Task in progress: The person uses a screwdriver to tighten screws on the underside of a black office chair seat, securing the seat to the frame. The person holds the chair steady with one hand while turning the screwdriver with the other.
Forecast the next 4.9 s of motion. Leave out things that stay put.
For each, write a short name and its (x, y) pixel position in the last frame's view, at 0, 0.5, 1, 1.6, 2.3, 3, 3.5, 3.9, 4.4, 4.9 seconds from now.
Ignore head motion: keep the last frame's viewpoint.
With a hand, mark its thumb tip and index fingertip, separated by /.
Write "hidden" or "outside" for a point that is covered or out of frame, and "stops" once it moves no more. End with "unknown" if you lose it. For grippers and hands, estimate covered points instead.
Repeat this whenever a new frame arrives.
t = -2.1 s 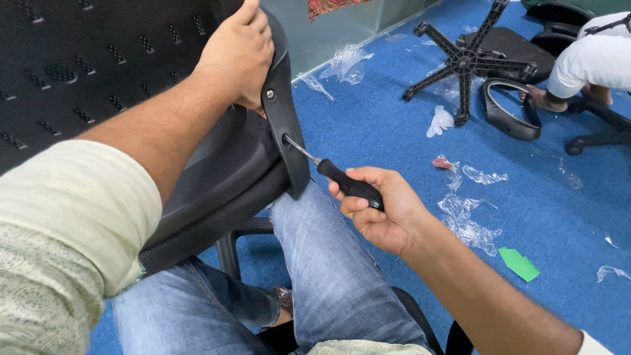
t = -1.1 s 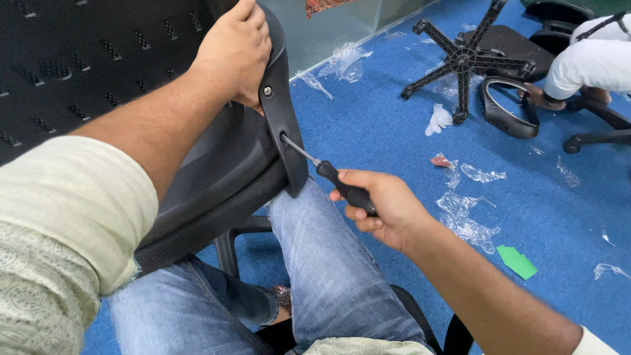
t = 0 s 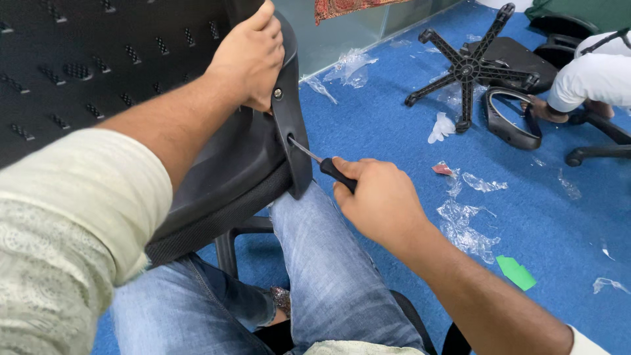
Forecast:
black-handled screwdriver: (328, 167) (380, 156) (319, 105) (308, 97) (308, 95) (331, 94) (338, 107) (348, 112) (319, 172) (289, 209)
black office chair with slotted backrest: (156, 91) (168, 140) (118, 101) (118, 111) (135, 148) (162, 153) (163, 149) (171, 151) (164, 149) (160, 148)
left hand: (265, 102)/(263, 44) (261, 95)/(256, 58) (280, 56)/(283, 38) (276, 67)/(284, 48) outside (1, 236)/(38, 222) (12, 218)/(35, 213) (30, 220)/(48, 218) (24, 216)/(40, 218) (31, 222)/(41, 224)
right hand: (343, 189)/(340, 163) (365, 169)/(364, 175) (312, 114)/(293, 111) (303, 104)/(282, 100) (303, 103)/(286, 101) (323, 102)/(305, 101) (326, 124)/(308, 115) (333, 129)/(324, 117) (319, 200)/(309, 189) (300, 228)/(279, 209)

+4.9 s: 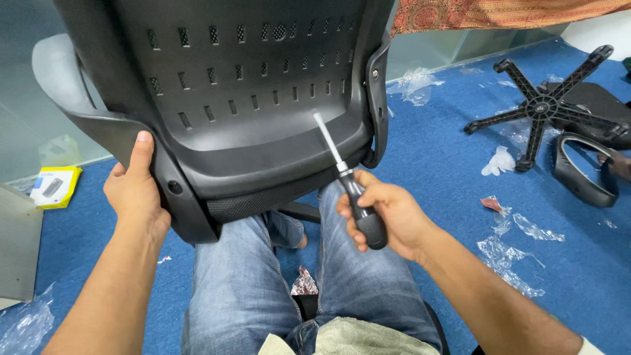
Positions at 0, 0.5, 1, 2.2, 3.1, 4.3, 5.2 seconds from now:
black-handled screwdriver: (348, 180) (316, 200) (282, 189) (305, 197) (312, 183) (314, 189) (313, 199)
black office chair with slotted backrest: (248, 106) (256, 91) (257, 95) (269, 107) stops
left hand: (145, 137)/(147, 144) (166, 99)/(166, 108) (179, 106)/(193, 117) (196, 100)/(211, 122) (209, 106)/(218, 130) (217, 111)/(221, 129) (218, 111)/(222, 129)
right hand: (355, 198)/(338, 179) (342, 217)/(321, 196) (306, 198)/(288, 184) (326, 212)/(313, 190) (326, 189)/(313, 172) (334, 205)/(319, 181) (342, 205)/(325, 208)

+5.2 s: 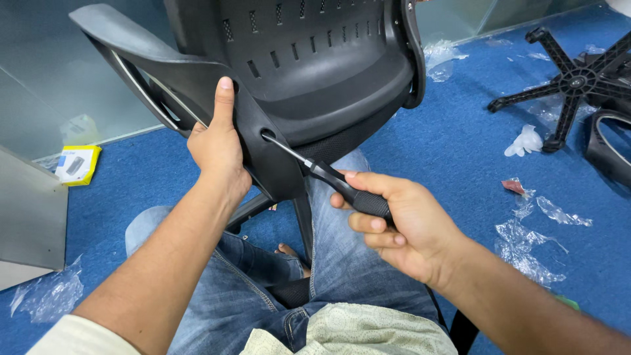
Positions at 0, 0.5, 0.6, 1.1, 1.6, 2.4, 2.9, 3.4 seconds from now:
black-handled screwdriver: (325, 174) (321, 159) (327, 163) (333, 166) (322, 175) (323, 168) (328, 176) (327, 178)
right hand: (356, 180)/(337, 184) (362, 175)/(339, 152) (355, 165)/(345, 132) (360, 168)/(349, 183) (352, 194)/(326, 170) (348, 197)/(344, 162) (362, 181)/(343, 172) (353, 190)/(334, 184)

